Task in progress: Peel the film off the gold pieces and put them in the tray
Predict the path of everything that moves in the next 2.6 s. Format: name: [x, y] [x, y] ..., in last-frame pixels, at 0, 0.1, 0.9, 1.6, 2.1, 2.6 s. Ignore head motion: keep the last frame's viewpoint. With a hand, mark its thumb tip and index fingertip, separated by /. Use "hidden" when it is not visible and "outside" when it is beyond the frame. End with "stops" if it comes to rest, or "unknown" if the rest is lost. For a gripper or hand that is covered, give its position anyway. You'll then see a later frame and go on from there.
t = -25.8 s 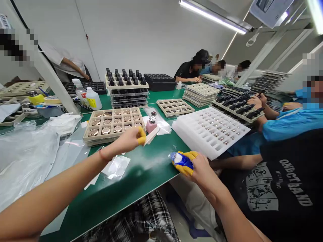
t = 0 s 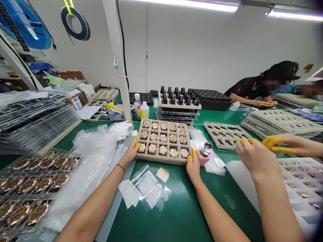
gold watch case: [146, 124] [146, 124] [146, 124] [144, 132] [111, 192] [120, 217]
small white and yellow card: [163, 175] [163, 175] [163, 175] [162, 175] [161, 182] [161, 182]
white wiping cloth: [130, 194] [130, 194] [130, 194] [130, 194] [122, 194] [226, 155]
left hand: [141, 143]/[141, 136] [141, 143]/[140, 136] [140, 137]/[139, 131] [148, 127]/[147, 127] [126, 159]/[129, 160] [141, 192]/[142, 176]

